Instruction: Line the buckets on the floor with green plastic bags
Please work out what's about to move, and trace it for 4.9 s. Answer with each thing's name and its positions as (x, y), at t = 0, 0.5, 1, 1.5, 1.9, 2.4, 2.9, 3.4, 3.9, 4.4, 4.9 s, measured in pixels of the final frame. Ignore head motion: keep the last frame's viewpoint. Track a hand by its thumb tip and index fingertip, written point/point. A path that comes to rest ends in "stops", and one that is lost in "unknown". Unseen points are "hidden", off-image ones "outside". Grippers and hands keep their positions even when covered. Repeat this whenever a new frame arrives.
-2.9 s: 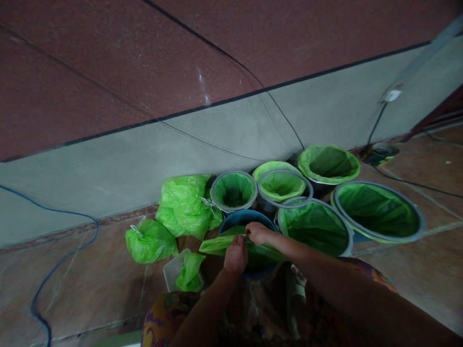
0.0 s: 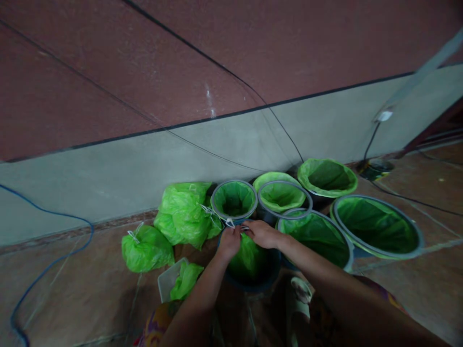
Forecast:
left hand: (239, 226)/(244, 236) (239, 235)/(245, 231) (240, 229)/(248, 223) (236, 227)/(240, 219) (238, 226)/(242, 218) (233, 229)/(235, 235) (239, 222)/(238, 229) (244, 227)/(249, 229) (241, 225)/(245, 225) (231, 220)/(234, 228) (234, 233)/(233, 218)
right hand: (246, 232)/(242, 232) (251, 233)/(244, 230) (240, 226)/(234, 227) (246, 219)/(235, 216) (239, 223)/(239, 225) (260, 221)/(256, 224) (249, 229)/(246, 230) (238, 222)/(235, 217) (238, 239)/(236, 234) (240, 232)/(230, 229) (242, 235)/(241, 239)

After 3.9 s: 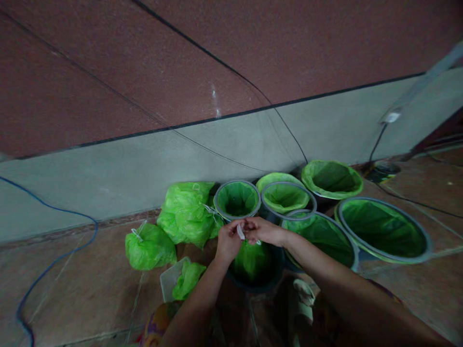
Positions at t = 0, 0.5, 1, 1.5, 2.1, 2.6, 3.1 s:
left hand: (245, 225)/(249, 225) (235, 220)/(237, 228) (237, 233)/(237, 218) (247, 237)/(242, 218) (235, 240)/(230, 217) (244, 252)/(236, 228) (249, 248)/(249, 254)
right hand: (242, 239)/(240, 233) (243, 232)/(234, 228) (245, 235)/(244, 239) (243, 233)/(244, 234) (258, 231)/(253, 233) (264, 226)/(257, 221) (256, 252)/(249, 249)

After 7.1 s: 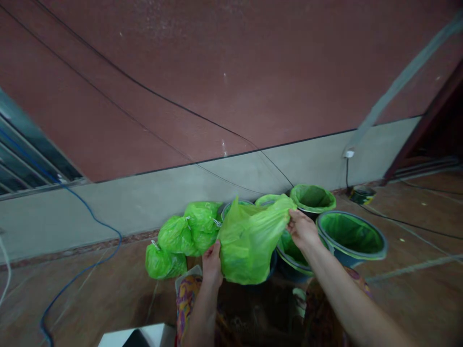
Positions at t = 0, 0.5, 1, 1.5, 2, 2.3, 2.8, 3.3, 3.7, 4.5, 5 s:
empty green plastic bag: (251, 241) (276, 236) (256, 245) (229, 262) (233, 257) (230, 261) (257, 243) (272, 222) (264, 219) (273, 232) (266, 236)
left hand: (221, 240)/(223, 246) (241, 254)/(238, 250) (245, 264)/(242, 258) (208, 255)/(204, 248) (200, 266)/(200, 261) (220, 262)/(224, 252) (226, 262)/(231, 252) (211, 258)/(210, 253) (204, 258)/(202, 254) (226, 252)/(226, 256) (215, 245)/(221, 242)
right hand: (288, 210)/(292, 213) (279, 226)/(283, 230) (236, 276)/(225, 269) (281, 251)/(276, 247) (302, 220)/(304, 221) (241, 233)/(236, 224) (261, 197)/(262, 201) (308, 177)/(308, 181) (327, 191)/(329, 193) (332, 206)/(334, 209) (333, 210)/(334, 215)

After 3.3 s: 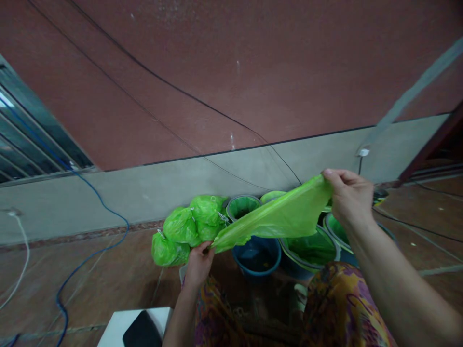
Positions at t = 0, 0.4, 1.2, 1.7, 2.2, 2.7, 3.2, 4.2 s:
empty green plastic bag: (282, 216) (274, 213) (281, 226) (274, 230) (275, 233) (264, 243) (272, 252) (305, 232)
left hand: (217, 248)/(216, 243) (211, 247)/(208, 244) (232, 243)/(232, 248) (221, 236)/(227, 234) (212, 234)/(213, 234) (244, 236)/(247, 234) (261, 246)/(264, 253) (234, 256)/(235, 249)
right hand: (323, 172)/(323, 176) (343, 187)/(343, 190) (347, 203)/(348, 206) (347, 207)/(347, 213) (345, 209)/(345, 213) (269, 231)/(262, 219) (272, 217)/(268, 218) (352, 188)/(358, 186)

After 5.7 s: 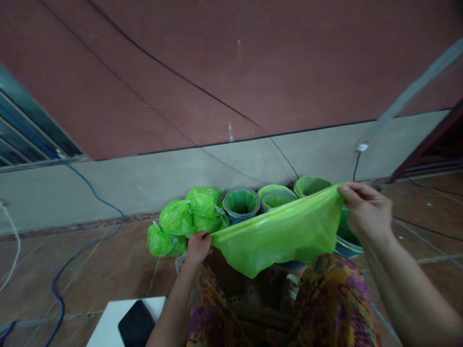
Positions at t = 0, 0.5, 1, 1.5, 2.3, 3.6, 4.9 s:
empty green plastic bag: (279, 234) (268, 235) (268, 235) (268, 234) (264, 233) (219, 250) (222, 264)
left hand: (210, 239)/(212, 239) (201, 229)/(200, 227) (203, 228)/(200, 230) (206, 232)/(199, 231) (199, 232)/(195, 230) (173, 262)/(176, 255) unknown
right hand: (337, 188)/(340, 186) (324, 191)/(327, 191) (322, 193)/(325, 194) (324, 193)/(328, 195) (299, 180)/(300, 180) (254, 212)/(249, 197) (266, 222)/(261, 213)

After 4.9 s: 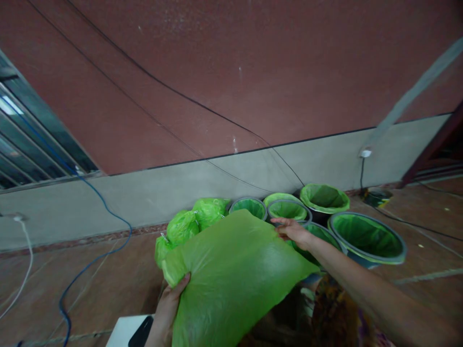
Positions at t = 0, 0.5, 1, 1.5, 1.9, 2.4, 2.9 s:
empty green plastic bag: (233, 275) (238, 275) (242, 276) (241, 282) (238, 273) (239, 259) (246, 257)
right hand: (275, 231)/(270, 222) (278, 232)/(271, 225) (283, 223)/(278, 222) (279, 258)/(274, 246) (296, 246)/(289, 232) (296, 247)/(288, 233) (302, 250)/(296, 248)

